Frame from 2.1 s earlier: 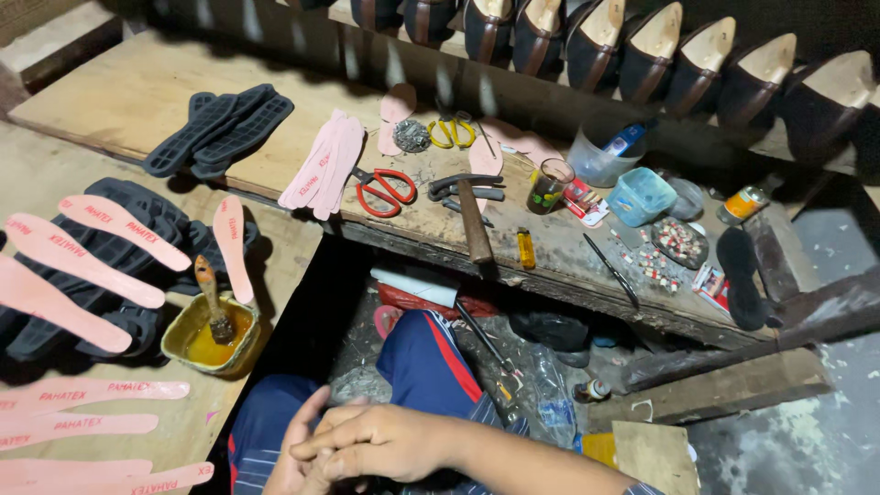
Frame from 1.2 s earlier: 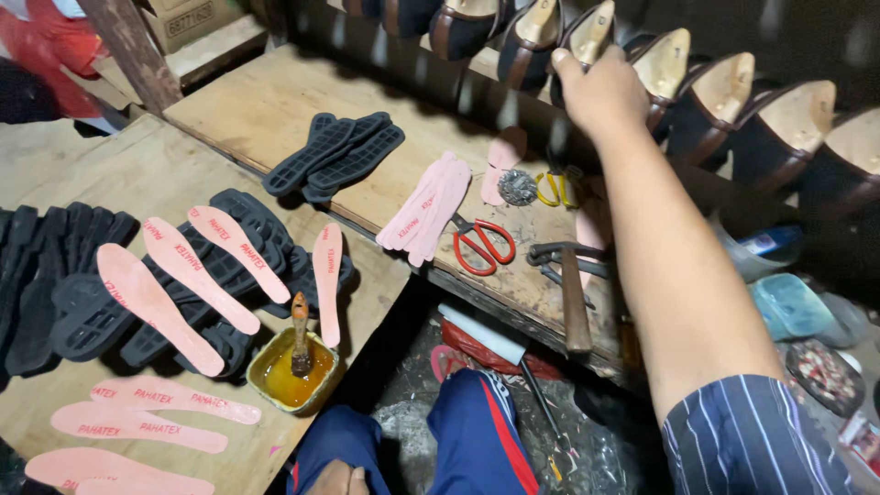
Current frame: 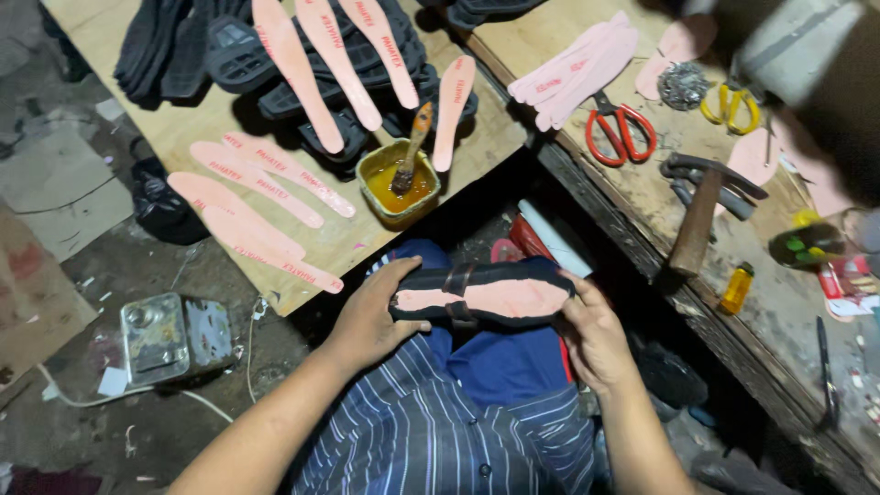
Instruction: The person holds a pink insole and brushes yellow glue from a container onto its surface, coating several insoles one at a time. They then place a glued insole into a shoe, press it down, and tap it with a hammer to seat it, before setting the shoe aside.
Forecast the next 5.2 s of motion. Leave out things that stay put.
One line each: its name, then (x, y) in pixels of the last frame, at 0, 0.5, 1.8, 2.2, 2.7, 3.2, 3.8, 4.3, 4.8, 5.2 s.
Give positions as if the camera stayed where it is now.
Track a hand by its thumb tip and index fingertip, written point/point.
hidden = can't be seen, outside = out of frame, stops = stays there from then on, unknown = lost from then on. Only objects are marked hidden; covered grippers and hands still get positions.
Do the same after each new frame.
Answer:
black shoe with brown strap on a last: (481, 296) (462, 302) (485, 292) (432, 295) (466, 289) (468, 285) (470, 287) (467, 285) stops
pink insole: (381, 41) (381, 41) (498, 316) (526, 294) (481, 284) (478, 283) stops
left hand: (428, 332)/(415, 258) (363, 214)/(362, 201) (413, 309)/(411, 289) (397, 313)/(384, 270) (377, 261)/(400, 249) (378, 262)/(400, 250) (402, 279)/(401, 249) (397, 273)/(397, 247) (394, 275)/(394, 247) (404, 279)/(398, 252)
right hand: (558, 307)/(556, 272) (530, 319)/(538, 277) (582, 347)/(566, 320) (614, 317)/(613, 300) (563, 296)/(561, 284) (558, 297)/(556, 284) (554, 298)/(553, 285) (561, 301)/(558, 298) (548, 304)/(548, 305) (538, 297)/(561, 276)

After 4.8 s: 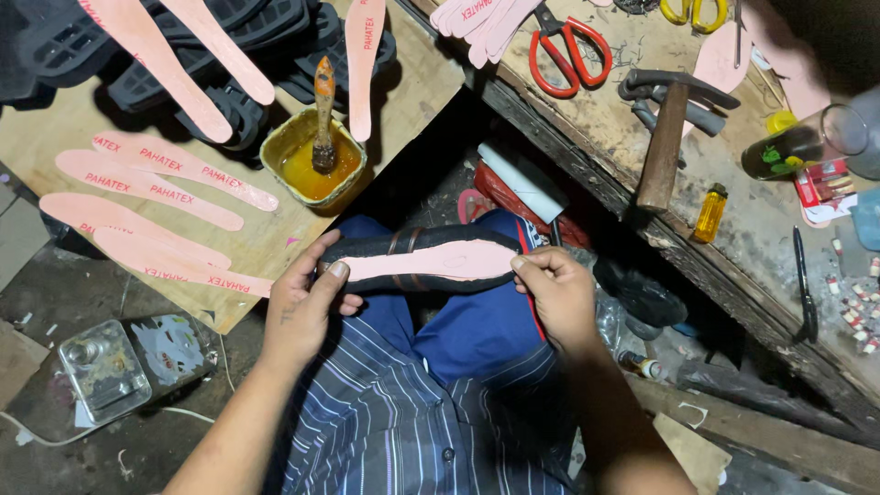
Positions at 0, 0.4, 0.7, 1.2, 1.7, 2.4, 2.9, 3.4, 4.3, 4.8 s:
black shoe with brown strap on a last: (419, 261) (420, 263) (404, 264) (424, 256) (430, 258) (426, 257) (428, 256) (432, 255) stops
pink insole: (429, 261) (428, 263) (405, 277) (424, 258) (434, 258) (428, 255) (427, 253) (441, 250) (454, 250) (446, 251)
wooden-handled hammer: (665, 140) (665, 140) (665, 140) (665, 140) (666, 135) (515, 277) (528, 296) (447, 284) (434, 279) (417, 274)
left hand: (342, 268)/(338, 234) (353, 271)/(343, 239) (394, 285)/(336, 249) (392, 262)/(339, 239) (379, 263)/(361, 237) (383, 255)/(363, 229) (382, 253)/(366, 231) (385, 250)/(369, 232) (357, 239)/(366, 224) (385, 271)/(364, 228)
right hand: (517, 263)/(518, 263) (504, 261)/(525, 234) (416, 282)/(444, 220) (476, 250)/(495, 207) (624, 172)/(682, 145) (506, 315)/(522, 299) (504, 317)/(513, 298) (438, 301)/(468, 259) (436, 314)/(453, 280) (423, 309)/(431, 271)

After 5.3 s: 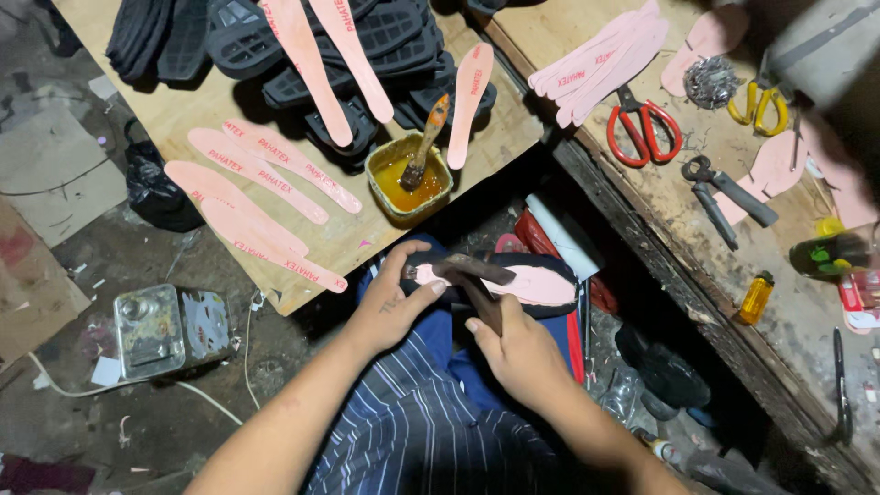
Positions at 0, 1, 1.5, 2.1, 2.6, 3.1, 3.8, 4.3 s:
black shoe with brown strap on a last: (491, 282) (501, 290) (506, 287) (491, 284) (492, 287) (496, 285) (499, 269) (578, 241)
pink insole: (502, 282) (514, 289) (520, 284) (492, 279) (493, 282) (510, 284) (497, 256) hidden
wooden-handled hammer: (477, 292) (603, 333) (648, 361) (545, 304) (558, 323) (506, 308) (692, 266) (703, 265)
left hand: (440, 285)/(429, 244) (457, 303)/(501, 246) (460, 302)/(505, 249) (455, 302)/(477, 232) (459, 317)/(475, 245) (457, 312)/(459, 248) (474, 325)/(472, 256) (528, 319)/(545, 277)
right hand: (473, 327)/(496, 306) (590, 362)/(625, 322) (615, 378)/(665, 351) (541, 356)/(557, 306) (545, 363)/(567, 322) (495, 345)/(514, 331) (682, 266)/(695, 251) (600, 339)/(578, 284)

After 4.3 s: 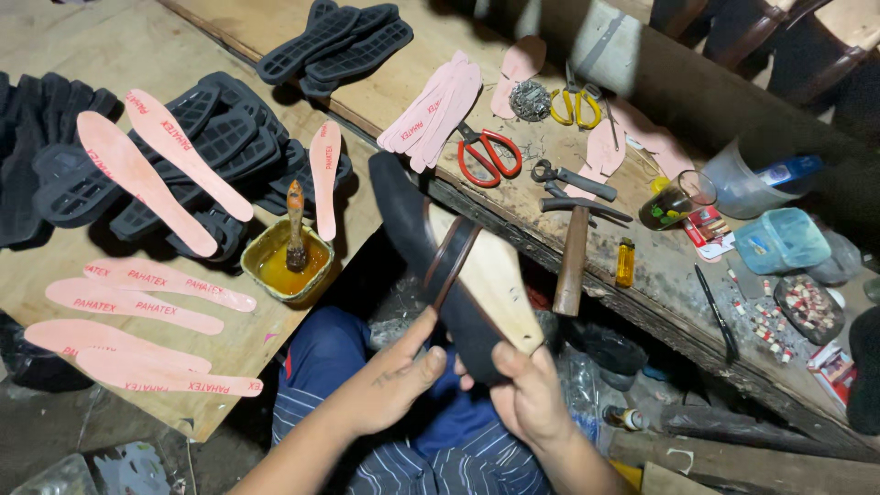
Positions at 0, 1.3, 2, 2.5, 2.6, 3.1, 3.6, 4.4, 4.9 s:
black shoe with brown strap on a last: hidden hidden (428, 333) (399, 352) (397, 354) (396, 348) (420, 363) (379, 362) (385, 347)
pink insole: (325, 176) (325, 176) (325, 176) (325, 176) (325, 176) (390, 194) (436, 325) (432, 300) (388, 353)
left hand: (438, 353)/(447, 308) (373, 340)/(366, 321) (380, 372)/(383, 306) (375, 400)/(359, 338) (377, 400)/(359, 339) (359, 394)/(335, 331) (390, 376)/(371, 322) (345, 394)/(304, 342) (350, 382)/(332, 327)

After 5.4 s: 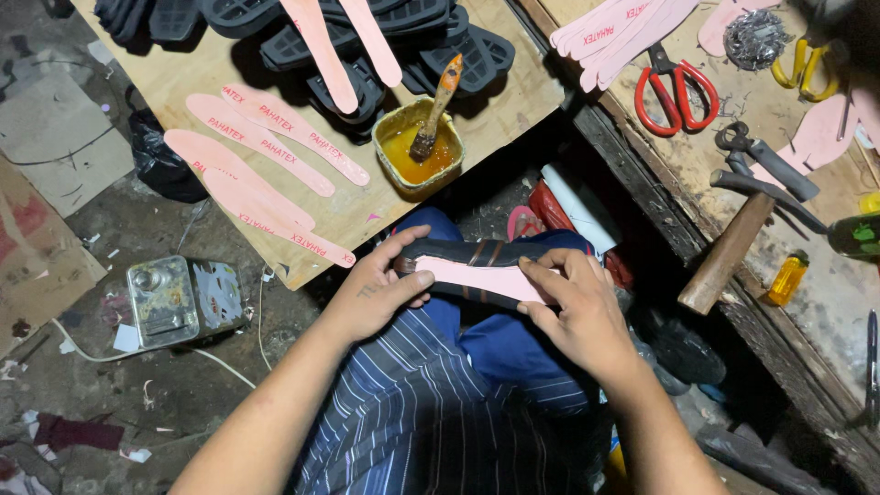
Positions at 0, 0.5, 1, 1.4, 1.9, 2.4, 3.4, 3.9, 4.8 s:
pink insole: (481, 278) (499, 277) (497, 275) (492, 276) (484, 285) (479, 275) (499, 263) (491, 262) (490, 256)
wooden-handled hammer: (732, 245) (732, 245) (732, 245) (732, 245) (732, 245) (732, 245) (693, 316) (577, 300) (534, 301)
left hand: (429, 278)/(427, 232) (422, 266)/(425, 233) (416, 267)/(422, 235) (412, 270)/(419, 236) (451, 293)/(423, 247) (461, 278)/(429, 239) (441, 248)/(433, 232) stops
right hand: (524, 310)/(524, 262) (544, 304)/(566, 257) (579, 288)/(580, 293) (572, 285)/(585, 291) (509, 298)/(536, 242) (501, 289)/(515, 231) (662, 332)/(677, 311) (556, 322)/(576, 306) (521, 334)/(537, 315)

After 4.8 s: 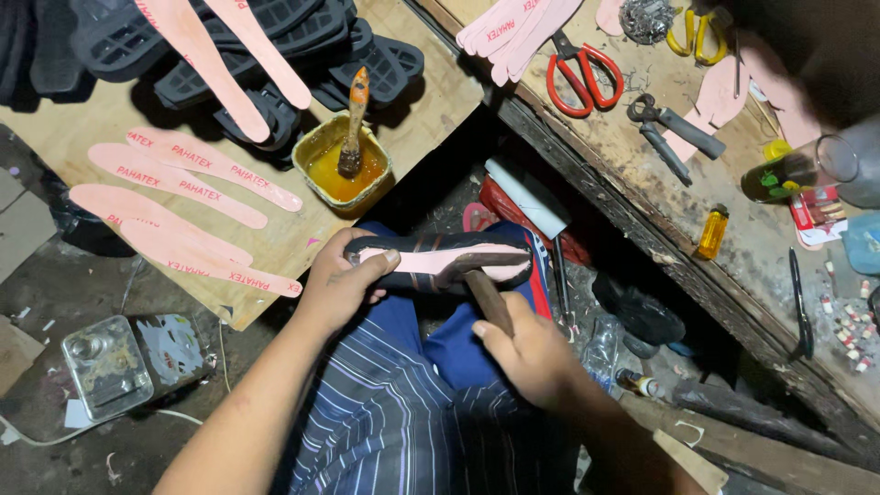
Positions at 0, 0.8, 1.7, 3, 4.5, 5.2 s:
black shoe with brown strap on a last: (437, 264) (444, 263) (453, 268) (537, 237) hidden hidden
pink insole: (437, 260) (447, 262) (463, 271) hidden hidden hidden
wooden-handled hammer: (488, 296) (496, 311) (429, 280) (529, 389) stops
left hand: (393, 256)/(381, 245) (396, 255)/(390, 240) (406, 284)/(391, 242) (475, 298)/(484, 238) (411, 268)/(407, 246) (422, 299)/(432, 225)
right hand: (482, 331)/(495, 308) (467, 318)/(472, 278) (431, 317)/(442, 285) (565, 321)/(520, 286) unknown

